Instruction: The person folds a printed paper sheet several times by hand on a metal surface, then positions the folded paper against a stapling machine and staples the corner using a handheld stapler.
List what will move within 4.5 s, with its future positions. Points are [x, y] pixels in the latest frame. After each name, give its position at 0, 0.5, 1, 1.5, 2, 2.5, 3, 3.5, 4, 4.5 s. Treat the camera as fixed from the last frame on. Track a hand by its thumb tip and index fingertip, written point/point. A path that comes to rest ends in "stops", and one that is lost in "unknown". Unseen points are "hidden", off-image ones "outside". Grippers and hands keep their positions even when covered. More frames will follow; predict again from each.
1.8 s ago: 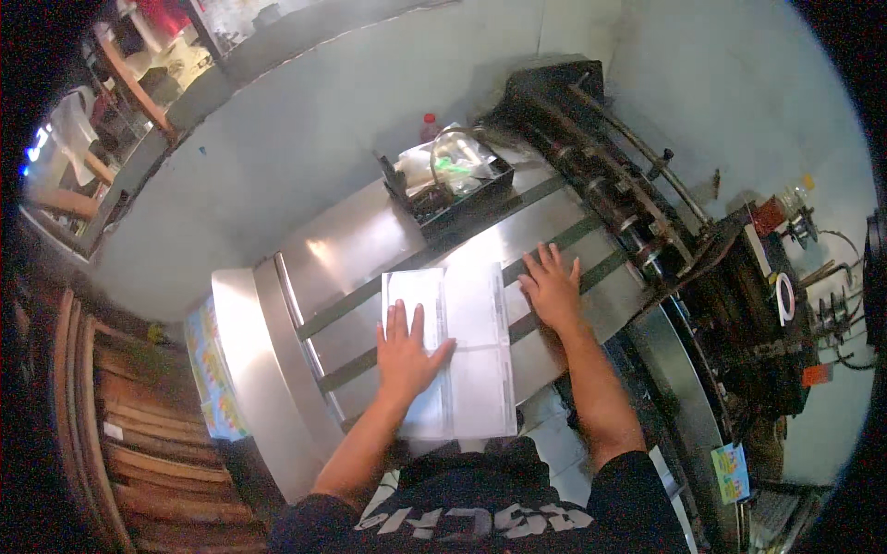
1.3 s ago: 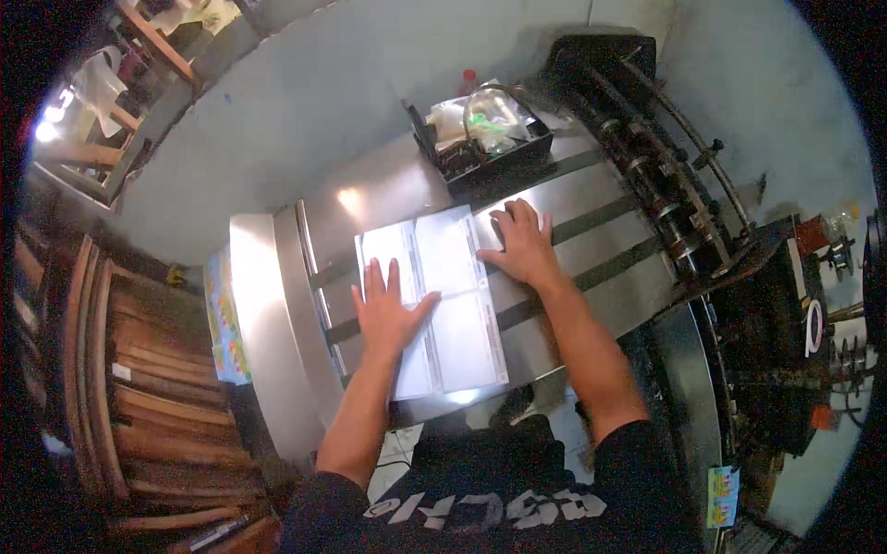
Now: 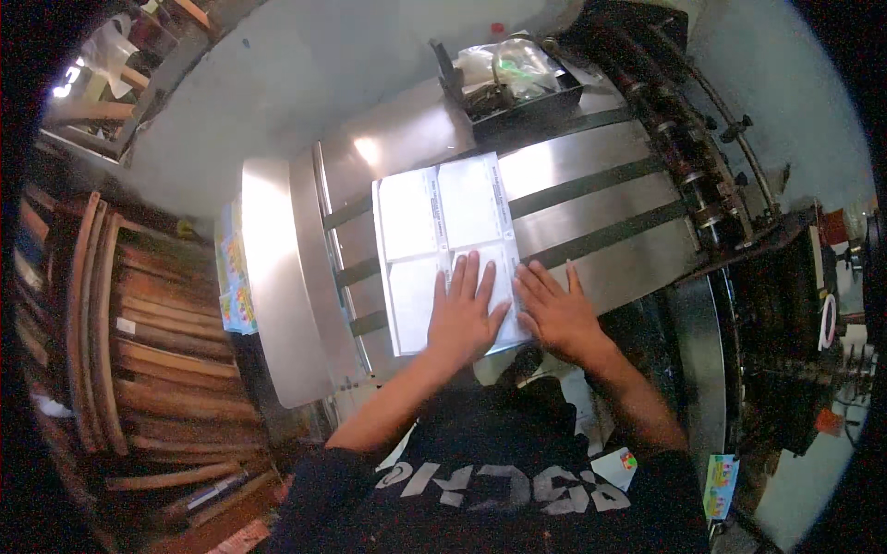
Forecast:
white printed paper sheets: [445, 252] [452, 264] [452, 259] [452, 264] [487, 325] [417, 380] [454, 407] [481, 252] [482, 234] [461, 321]
left hand: [506, 305]/[489, 263] [512, 319]/[493, 276] [469, 383]/[458, 339] [462, 375]/[465, 340] [448, 379]/[455, 360] [390, 406]/[395, 371] [378, 444]/[394, 439] [330, 252]/[269, 182] [397, 304]/[398, 296] [425, 381]/[426, 352]
right hand: [521, 315]/[519, 280] [493, 187]/[504, 158] [496, 180]/[508, 149] [524, 359]/[506, 320] [533, 323]/[540, 287] [436, 400]/[422, 368] [508, 325]/[524, 239] [625, 194]/[599, 196] [597, 233]/[645, 195] [566, 340]/[546, 318]

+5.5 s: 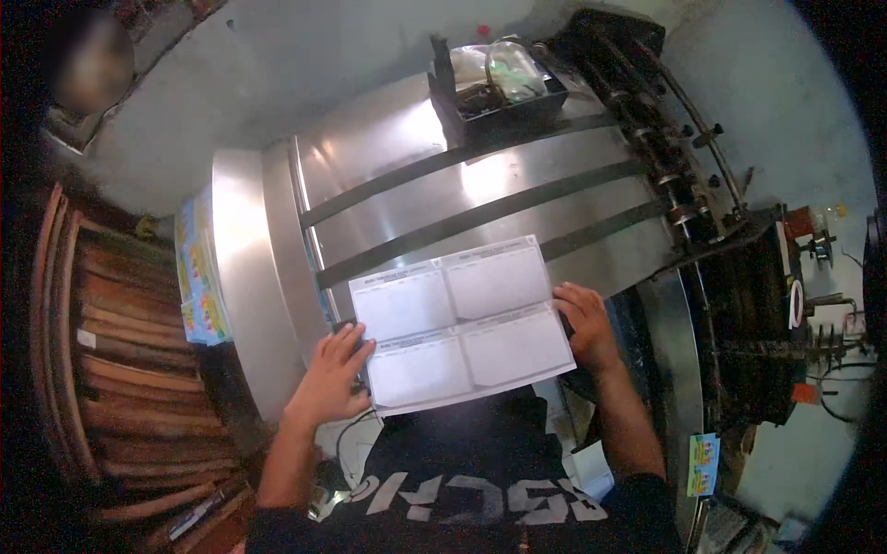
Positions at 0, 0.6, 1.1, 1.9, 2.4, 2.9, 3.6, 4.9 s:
white printed paper sheets: [459, 324] [460, 326] [463, 324] [452, 293] [444, 289] [441, 281] [446, 278] [508, 320]
left hand: [365, 395]/[371, 344] [365, 384]/[358, 342] [368, 361]/[365, 347] [381, 349]/[364, 350] [371, 342]/[352, 349] [406, 325]/[399, 280] [447, 315]/[454, 276] [491, 293]/[499, 262]
right hand: [559, 323]/[557, 302] [565, 311]/[561, 300] [566, 310]/[568, 297] [552, 302]/[565, 292] [533, 300]/[554, 296] [533, 298]/[553, 291] [465, 296]/[483, 258] [485, 359]/[500, 333]

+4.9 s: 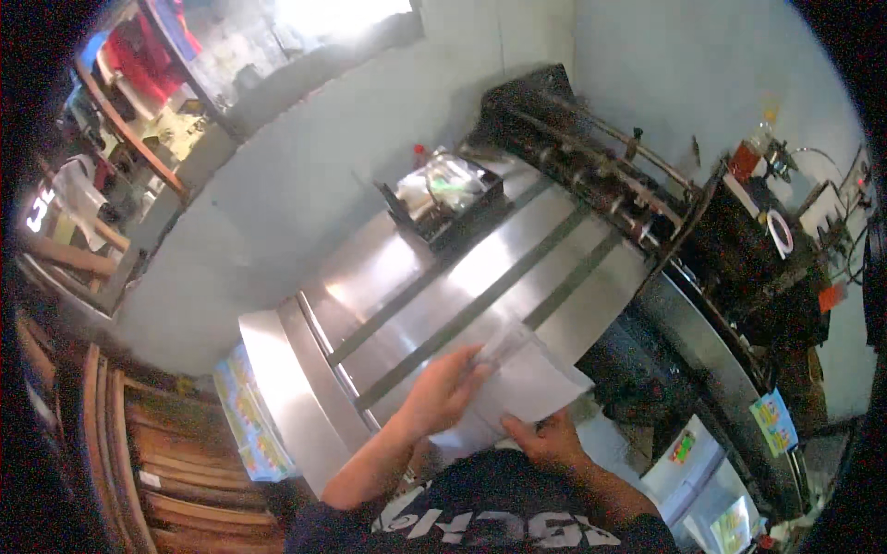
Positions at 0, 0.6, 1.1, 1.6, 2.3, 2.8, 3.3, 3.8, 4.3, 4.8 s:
white printed paper sheets: [510, 388] [523, 401] [517, 394] [514, 388] [509, 391] [511, 396] [504, 396] [504, 400] [513, 404] [506, 407]
left hand: [485, 372]/[485, 347] [481, 397]/[482, 370] [468, 389]/[471, 364] [466, 393]/[463, 372] [463, 393]/[467, 370] [473, 395]/[482, 379] [477, 399]/[488, 387] [479, 406]/[491, 390] [486, 424]/[499, 398] [481, 428]/[491, 400]
right hand: [503, 424]/[511, 400] [523, 423]/[529, 390] [512, 417]/[520, 380] [512, 415]/[521, 376] [505, 413]/[518, 372] [532, 404]/[561, 372] [555, 387]/[566, 372] [551, 389]/[564, 375] [549, 395]/[559, 382] [541, 392]/[551, 381]

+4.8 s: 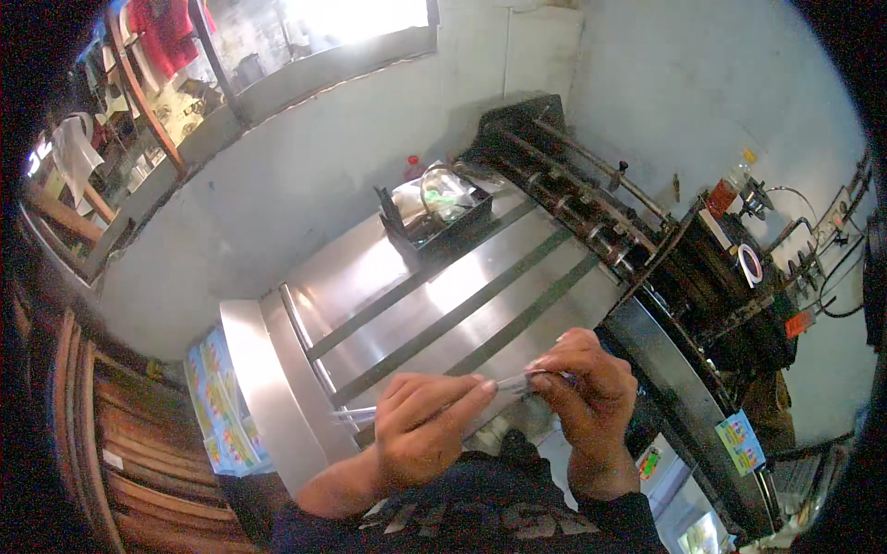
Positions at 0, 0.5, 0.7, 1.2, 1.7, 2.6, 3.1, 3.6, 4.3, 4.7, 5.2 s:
white printed paper sheets: [499, 392] [463, 365] [440, 369] [449, 369] [446, 368] [447, 356] [439, 357] [503, 334] [499, 369] [491, 375] [431, 329]
left hand: [472, 414]/[485, 385] [453, 316]/[450, 309] [428, 320]/[426, 317] [431, 334]/[435, 319] [454, 330]/[434, 315] [449, 317]/[425, 305] [423, 304]/[416, 303] [442, 365]/[442, 343] [451, 383]/[457, 371] [437, 391]/[437, 379] [379, 355]/[399, 344]
right hand: [532, 378]/[541, 368] [473, 280]/[481, 268] [446, 345]/[445, 326] [460, 343]/[463, 317] [479, 296]/[486, 272] [462, 398]/[477, 335] [463, 443]/[465, 378] [527, 342]/[521, 336] [567, 326]/[560, 333] [573, 350]/[568, 326] [499, 374]/[490, 337]

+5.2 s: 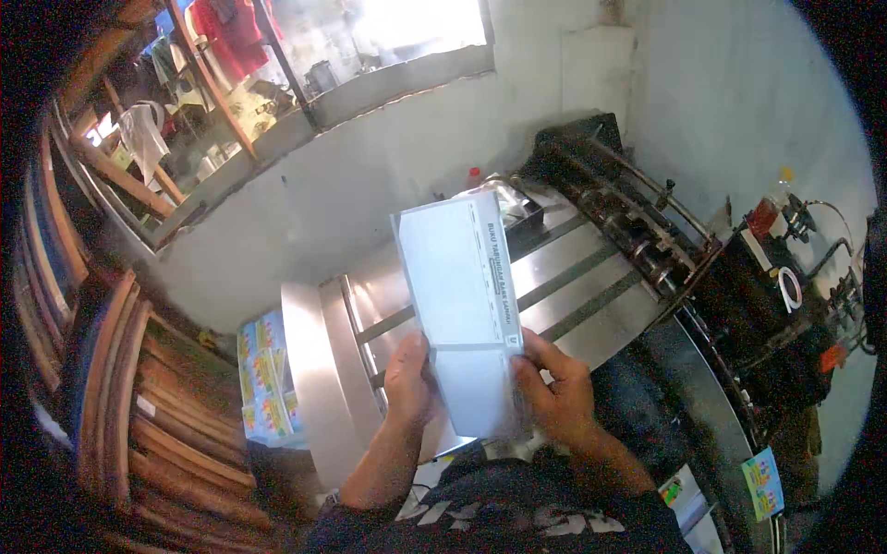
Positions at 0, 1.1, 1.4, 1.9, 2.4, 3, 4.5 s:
white printed paper sheets: [464, 316] [484, 324] [486, 328] [474, 332] [461, 315] [500, 349] [460, 362]
left hand: [416, 334]/[436, 328] [401, 344]/[403, 329] [399, 349]/[400, 331] [425, 347]/[426, 336] [463, 364]/[467, 344] [463, 352]/[446, 322] [415, 344]/[412, 334]
right hand: [518, 362]/[515, 328] [547, 339]/[541, 329] [554, 338]/[547, 321] [536, 354]/[532, 341] [474, 406]/[478, 342] [529, 344]/[532, 328] [471, 374]/[492, 331]

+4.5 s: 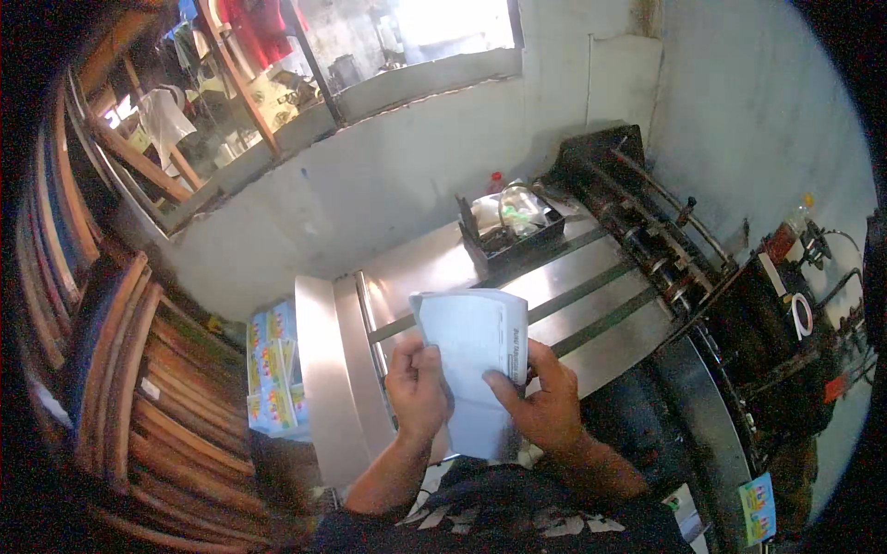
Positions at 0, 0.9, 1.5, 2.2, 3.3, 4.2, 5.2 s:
white printed paper sheets: [474, 371] [480, 396] [488, 368] [440, 358] [490, 354] [512, 371] [508, 375]
left hand: [430, 351]/[427, 340] [427, 382]/[422, 374] [446, 372]/[437, 365] [399, 328]/[406, 327] [465, 344]/[468, 333] [522, 381]/[508, 354] [514, 409]/[516, 381]
right hand: [485, 385]/[508, 343] [522, 375]/[531, 356] [555, 334]/[552, 316] [482, 377]/[483, 377] [498, 383]/[504, 359] [530, 376]/[533, 351] [547, 363]/[563, 326]

